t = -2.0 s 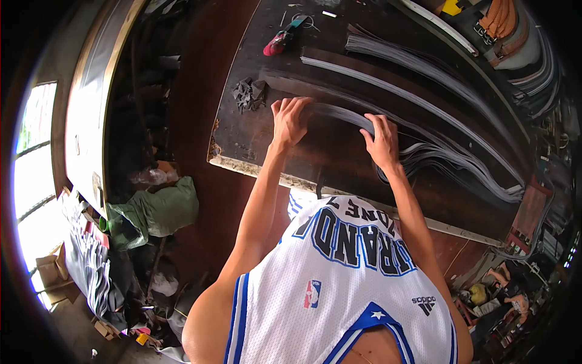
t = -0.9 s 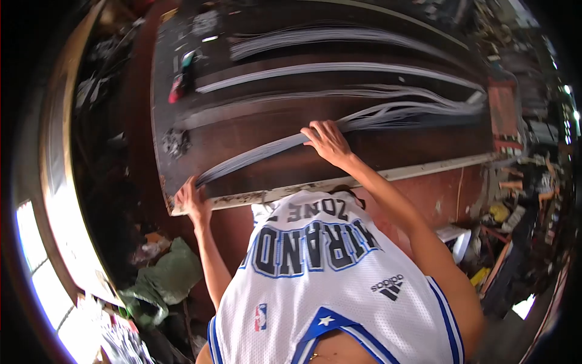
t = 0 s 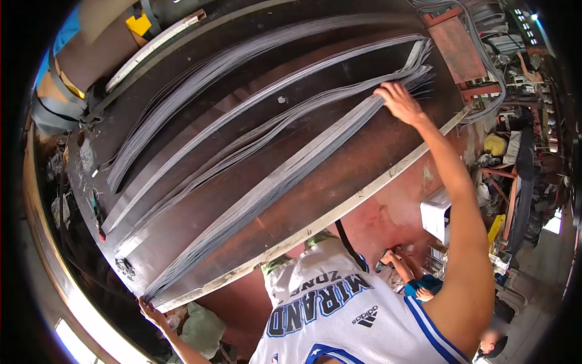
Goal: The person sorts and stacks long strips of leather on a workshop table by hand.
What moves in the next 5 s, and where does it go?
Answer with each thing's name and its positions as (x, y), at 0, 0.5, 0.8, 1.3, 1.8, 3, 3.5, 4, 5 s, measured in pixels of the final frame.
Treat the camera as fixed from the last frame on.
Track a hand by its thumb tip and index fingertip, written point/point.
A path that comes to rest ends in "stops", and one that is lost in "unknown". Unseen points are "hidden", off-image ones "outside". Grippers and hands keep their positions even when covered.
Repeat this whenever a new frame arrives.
thick bundle of dark leather strips: (289, 173) (295, 191) (300, 195) (292, 202) (286, 218) (273, 195) (248, 210) (250, 215) (249, 232)
left hand: (148, 305)/(137, 296) (146, 303)/(136, 296) (144, 301)/(134, 295) (144, 304)/(135, 295) (146, 301)/(140, 291) (144, 291)/(142, 284) (145, 288)/(144, 279) (147, 287)/(144, 276) (155, 288)/(140, 277)
right hand: (385, 104)/(377, 90) (419, 119)/(412, 105) (422, 122)/(417, 108) (425, 127)/(422, 114) (458, 120)/(456, 109) (299, 204)/(283, 192) (297, 186)/(287, 184) (225, 246)/(214, 240) (186, 273)/(180, 271)

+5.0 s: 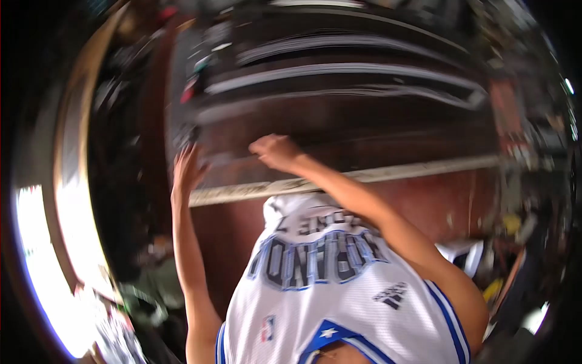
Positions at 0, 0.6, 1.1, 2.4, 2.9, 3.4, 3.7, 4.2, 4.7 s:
thick bundle of dark leather strips: (338, 146) (375, 139) (410, 130) (364, 142) (333, 136) stops
left hand: (207, 165)/(201, 146) (232, 164)/(235, 154) (257, 163)/(260, 140) (276, 159)/(273, 144) (270, 159)/(273, 137) (232, 162)/(231, 148) (230, 160)/(230, 145) (204, 129)/(182, 119) (201, 126)/(192, 116)
right hand: (261, 156)/(258, 150) (356, 142)/(348, 123) (459, 131)/(456, 123) (465, 140)/(463, 130) (422, 139)/(415, 115) (291, 151)/(280, 129) (262, 135)/(261, 122) (248, 110)/(245, 93) (259, 109)/(255, 91)

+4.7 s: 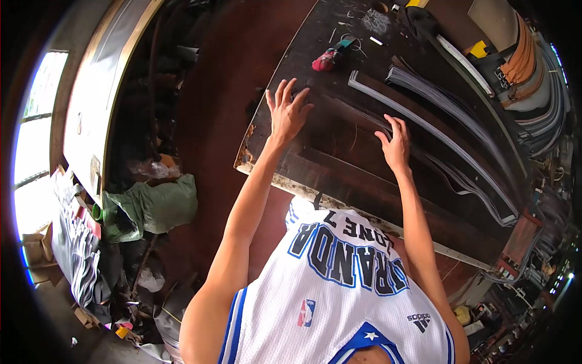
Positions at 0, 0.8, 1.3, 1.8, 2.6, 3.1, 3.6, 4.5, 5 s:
long dark leather strip: hidden (414, 150) (419, 152) (421, 156) (428, 165) (429, 167) (428, 171) (426, 170) (414, 182)
left hand: (309, 105)/(307, 89) (312, 110)/(315, 107) (319, 98)/(321, 94) (313, 117)/(314, 115) (335, 105)/(339, 101) (335, 105)/(339, 100) (331, 122)/(333, 119) (324, 124)/(332, 117) (358, 131)/(363, 126)
right hand: (377, 133)/(386, 115) (384, 142)/(389, 142) (384, 140)/(390, 139) (385, 141)/(390, 135) (398, 144)/(403, 144) (398, 144)/(402, 137) (399, 146)/(404, 141) (397, 146)/(400, 141) (419, 163)/(421, 160)

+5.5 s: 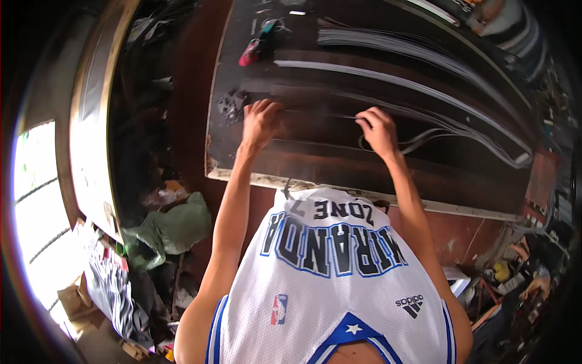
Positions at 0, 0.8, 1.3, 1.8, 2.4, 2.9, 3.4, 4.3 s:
long dark leather strip: (366, 141) (398, 148) (401, 137) (410, 130) (408, 159) (398, 159) (412, 166) (377, 163)
left hand: (278, 118)/(281, 107) (255, 118)/(259, 112) (210, 110)/(211, 105) (164, 124)/(168, 123) (202, 145)/(203, 143) (192, 142)/(195, 141) (180, 145)/(181, 144) (192, 151)/(187, 150)
right hand: (358, 121)/(361, 117) (358, 127)/(362, 123) (382, 143)/(396, 127) (495, 151)/(497, 147) (524, 191)/(524, 181) (525, 195)/(527, 185) (524, 197)/(524, 193) (503, 181)/(506, 163)

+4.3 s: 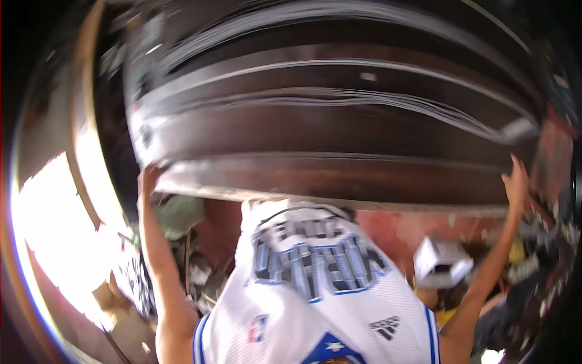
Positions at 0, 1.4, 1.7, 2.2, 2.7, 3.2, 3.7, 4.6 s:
long dark leather strip: (332, 157) (343, 89) (349, 90) (357, 119) stops
long dark leather strip: hidden hidden hidden hidden hidden (334, 97) (326, 98) (346, 104)
left hand: (160, 170)/(157, 169) (197, 139)/(199, 129) (200, 138)/(201, 127) (204, 154)/(199, 135) (189, 164)/(180, 150) (213, 134)/(213, 125) (232, 109)/(226, 106) (242, 105)/(242, 97)
right hand: (506, 176)/(512, 154) (288, 143)/(281, 134) (289, 143)/(282, 133) (281, 150)/(273, 142) (256, 134)/(253, 128) (274, 103)/(269, 97) (278, 106)/(272, 100) (295, 102)/(291, 95)

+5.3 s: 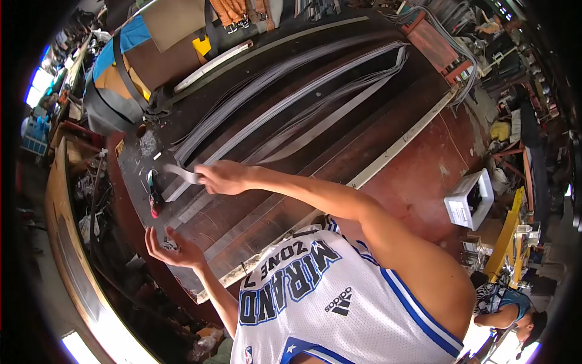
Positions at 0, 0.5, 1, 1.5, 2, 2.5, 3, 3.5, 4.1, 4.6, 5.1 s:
long dark leather strip: (311, 136) (250, 191) (259, 117) (274, 186) (271, 196) (260, 207) (231, 225) (225, 221) (231, 219) stops
left hand: (175, 219)/(156, 219) (200, 170)/(203, 167) (167, 236)/(164, 231) (178, 272)/(177, 271) (176, 279)/(174, 276) (172, 278)/(170, 274) (170, 272)/(170, 268) (174, 258)/(173, 252) (179, 259)/(179, 253) (182, 261)/(185, 259) (188, 261)/(184, 256)
right hand: (200, 183)/(203, 179) (102, 5)/(95, 22) outside (418, 70)/(425, 68) (417, 76)/(421, 73) (421, 82)/(423, 83) (237, 196)/(232, 194) (184, 252)/(186, 244) (193, 248)/(193, 245) (193, 253)/(196, 252) (196, 252)/(196, 254)

